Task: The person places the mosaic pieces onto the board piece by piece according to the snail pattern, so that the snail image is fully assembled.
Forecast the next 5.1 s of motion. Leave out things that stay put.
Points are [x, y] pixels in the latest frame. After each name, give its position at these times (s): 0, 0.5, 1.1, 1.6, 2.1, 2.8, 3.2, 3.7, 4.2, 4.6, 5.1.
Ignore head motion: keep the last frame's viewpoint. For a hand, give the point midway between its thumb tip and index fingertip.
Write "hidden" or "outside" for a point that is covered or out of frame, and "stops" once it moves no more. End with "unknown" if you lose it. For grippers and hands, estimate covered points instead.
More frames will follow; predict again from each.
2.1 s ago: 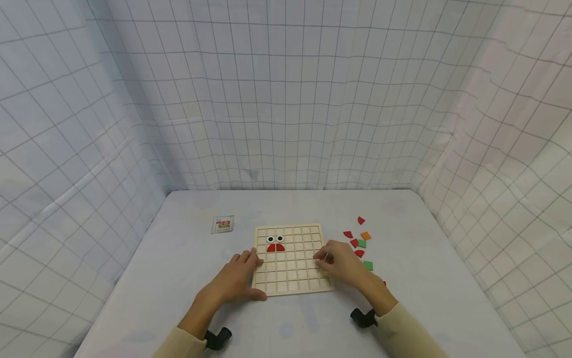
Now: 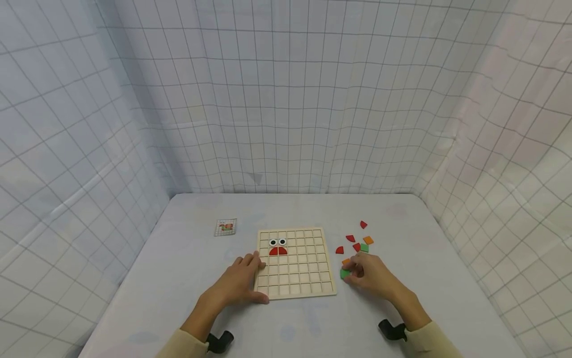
green square tile: [345, 273] [336, 268] [317, 264] [295, 260] [286, 261] stops
right hand: [335, 276] [326, 270] [306, 266] [286, 262] [279, 262] [274, 261] [274, 260] [279, 260] [309, 250] [329, 247] [332, 248]

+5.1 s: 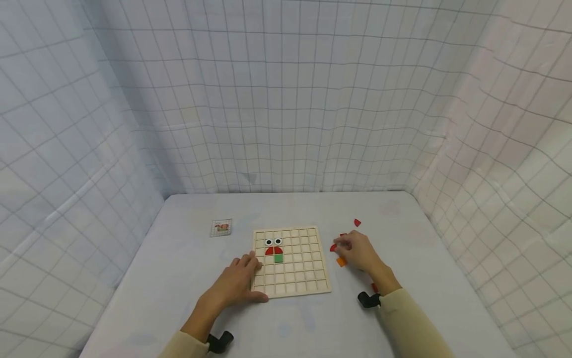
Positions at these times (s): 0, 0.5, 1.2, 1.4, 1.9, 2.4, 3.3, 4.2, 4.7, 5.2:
red quarter-circle tile: [333, 249] [333, 249] [332, 250] [332, 250] [327, 248] [318, 252] [293, 264] [278, 271] stops
right hand: [326, 246] [326, 248] [326, 250] [325, 249] [320, 248] [311, 253] [286, 264] [270, 272] stops

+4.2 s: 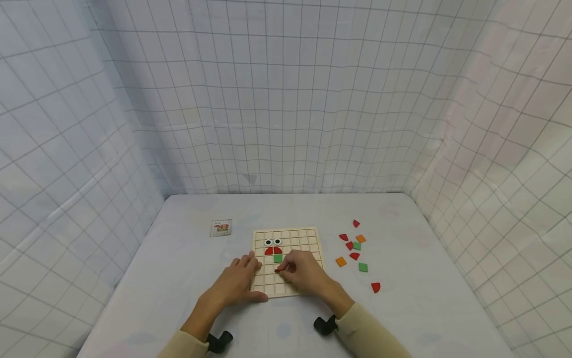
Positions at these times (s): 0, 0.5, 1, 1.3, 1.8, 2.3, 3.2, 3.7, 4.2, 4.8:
right hand: [270, 272] [270, 275] [270, 272] [269, 269] [270, 269] [282, 268] [334, 248] [346, 246] stops

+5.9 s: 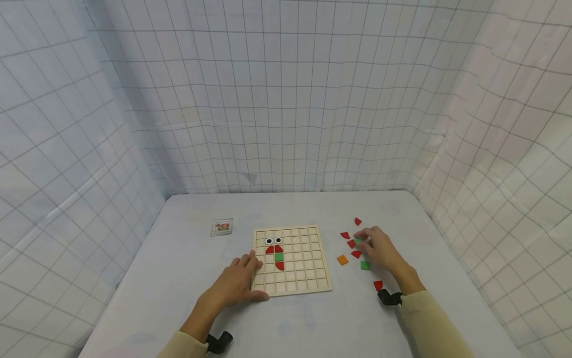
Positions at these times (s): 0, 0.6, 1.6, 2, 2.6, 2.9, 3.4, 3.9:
green square tile: [358, 240] [346, 243] [312, 258] [302, 262] [294, 267] stops
right hand: [346, 241] [336, 243] [301, 258] [292, 263] [284, 268] stops

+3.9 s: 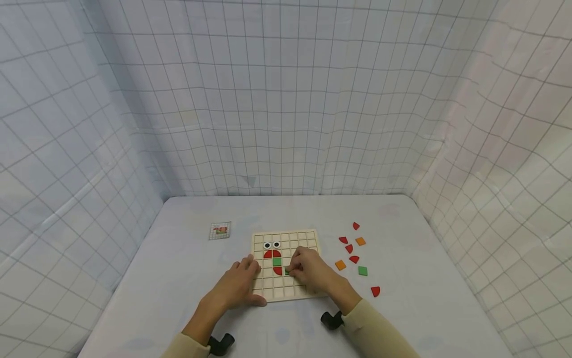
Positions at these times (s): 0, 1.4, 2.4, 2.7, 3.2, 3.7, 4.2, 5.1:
green square tile: [363, 271] [363, 271] [363, 271] [363, 271] [363, 270] [363, 271] [361, 270] [341, 267]
right hand: [279, 273] [303, 266] [345, 269] [350, 271] [353, 273] [352, 273] [351, 272] [331, 270]

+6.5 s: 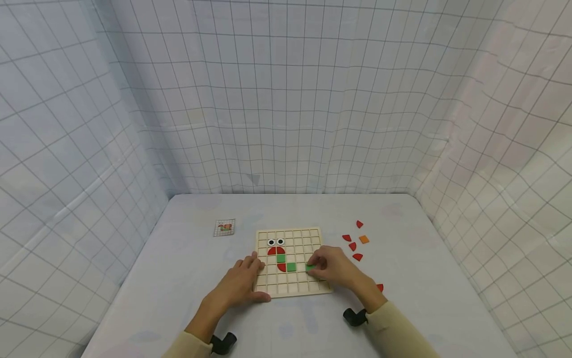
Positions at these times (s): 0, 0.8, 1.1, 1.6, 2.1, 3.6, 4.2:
right hand: [300, 270] [295, 268] [294, 268] [292, 268] [290, 268] [332, 238] [332, 241]

